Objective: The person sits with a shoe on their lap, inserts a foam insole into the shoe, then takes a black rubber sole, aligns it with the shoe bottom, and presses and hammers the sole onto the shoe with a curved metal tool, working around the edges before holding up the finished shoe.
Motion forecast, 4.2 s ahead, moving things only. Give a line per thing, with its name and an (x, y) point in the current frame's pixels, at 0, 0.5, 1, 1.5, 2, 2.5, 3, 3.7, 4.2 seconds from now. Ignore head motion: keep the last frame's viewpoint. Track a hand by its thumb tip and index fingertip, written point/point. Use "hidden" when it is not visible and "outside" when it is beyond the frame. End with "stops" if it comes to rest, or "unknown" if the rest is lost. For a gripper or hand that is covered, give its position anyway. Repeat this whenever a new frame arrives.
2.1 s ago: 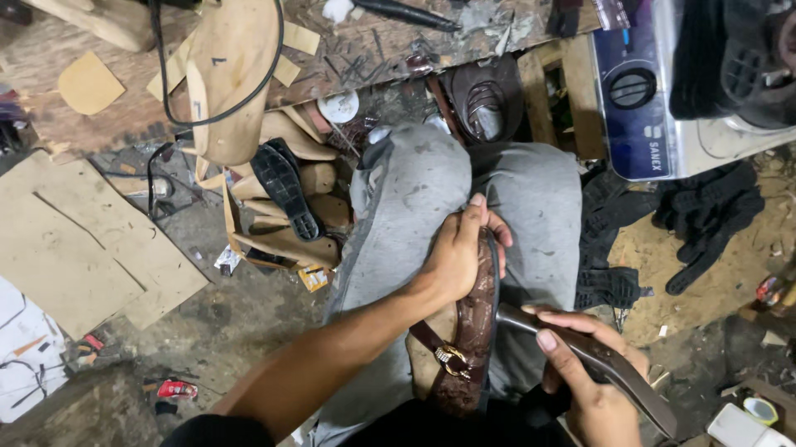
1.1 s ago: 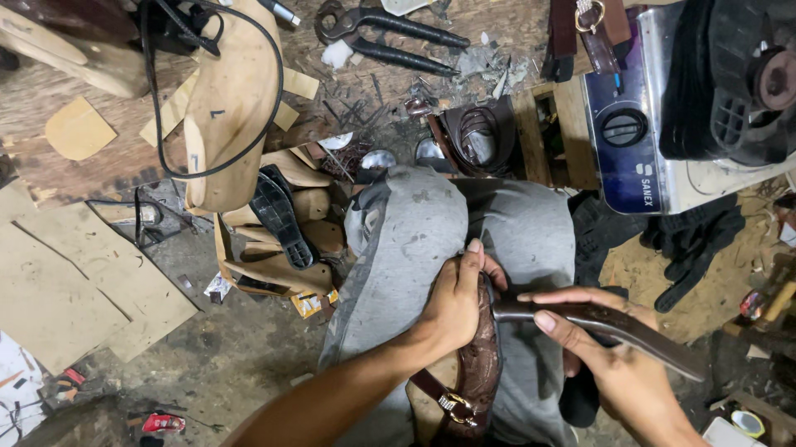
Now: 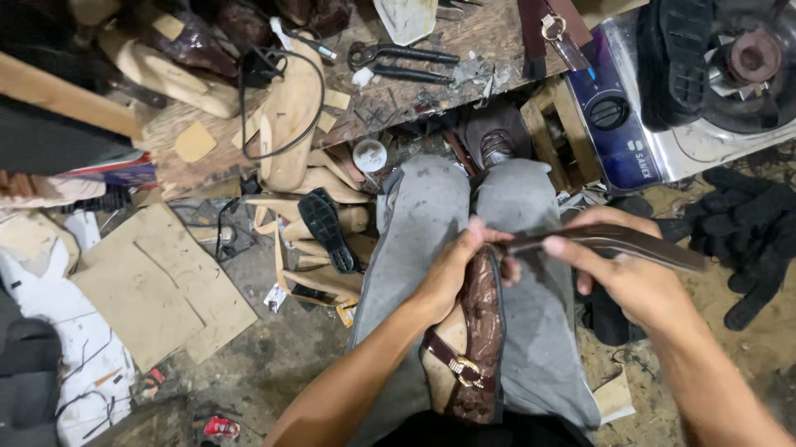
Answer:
brown patterned shoe with buckle and black sole: (473, 338) (495, 272) (476, 253) (537, 246) (491, 205) (484, 214) stops
curved metal hammer with black handle: (607, 240) (704, 230) (652, 257) (682, 212) (666, 240) (631, 250) (726, 314) (701, 296) (760, 361)
left hand: (481, 233)/(505, 242) (537, 298)/(519, 209) (507, 281)/(493, 212) (516, 279)/(554, 168) (510, 238)/(575, 158) (512, 205)/(548, 163) (507, 210)/(548, 164) (507, 212)/(544, 165) (507, 210)/(536, 168)
right hand: (555, 249)/(560, 243) (651, 297)/(646, 259) (640, 328)/(609, 295) (557, 264)/(599, 218) (618, 275)/(634, 257) (597, 287)/(614, 262) (669, 317)/(647, 300) (639, 292)/(620, 287) (719, 364)/(703, 340)

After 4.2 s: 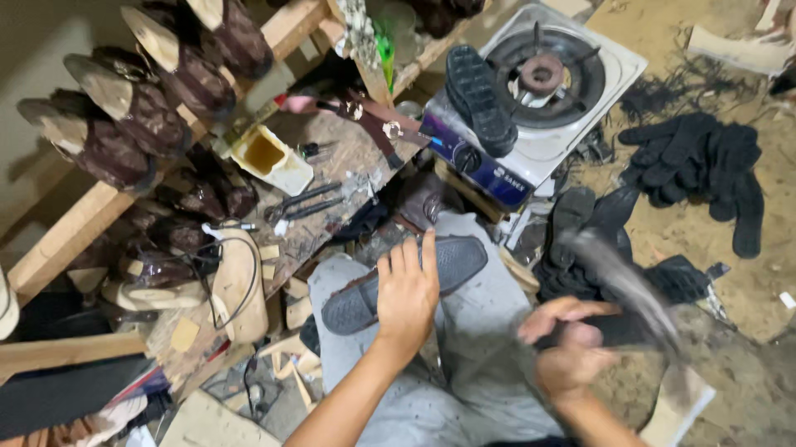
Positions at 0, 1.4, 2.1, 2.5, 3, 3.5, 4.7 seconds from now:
brown patterned shoe with buckle and black sole: (404, 284) (402, 275) stops
curved metal hammer with black handle: (628, 304) (512, 258) (594, 325) (577, 323) (438, 281) (520, 300) (503, 320)
left hand: (423, 270)/(423, 230) (346, 298)/(326, 281) (345, 288)/(329, 272) (347, 291)/(328, 274) (351, 284)/(332, 267) (354, 286)/(333, 269) (326, 294)/(340, 271)
right hand: (598, 323)/(588, 307) (503, 285)/(502, 288) (531, 344)/(526, 329) (503, 332)/(496, 321) (450, 309)/(456, 283) (481, 309)/(477, 308) (450, 326)/(442, 327)

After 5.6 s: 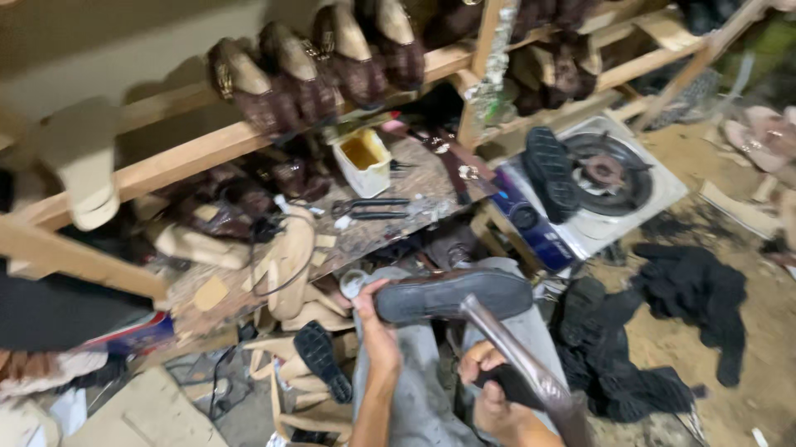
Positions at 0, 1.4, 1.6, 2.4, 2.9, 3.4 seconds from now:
brown patterned shoe with buckle and black sole: (454, 297) (458, 339) (458, 328) (460, 333) (504, 327) (516, 331)
curved metal hammer with black handle: (525, 370) hidden outside stops
left hand: (351, 297)/(383, 278) (488, 386)/(438, 280) (458, 360)/(446, 291) (467, 364)/(437, 287) (385, 330)/(394, 309) (408, 335)/(411, 314)
right hand: (498, 387)/(497, 366) (486, 373)/(489, 299) (480, 390)/(486, 301) (459, 405)/(480, 312) (596, 340)/(575, 314) (599, 325)/(570, 307)

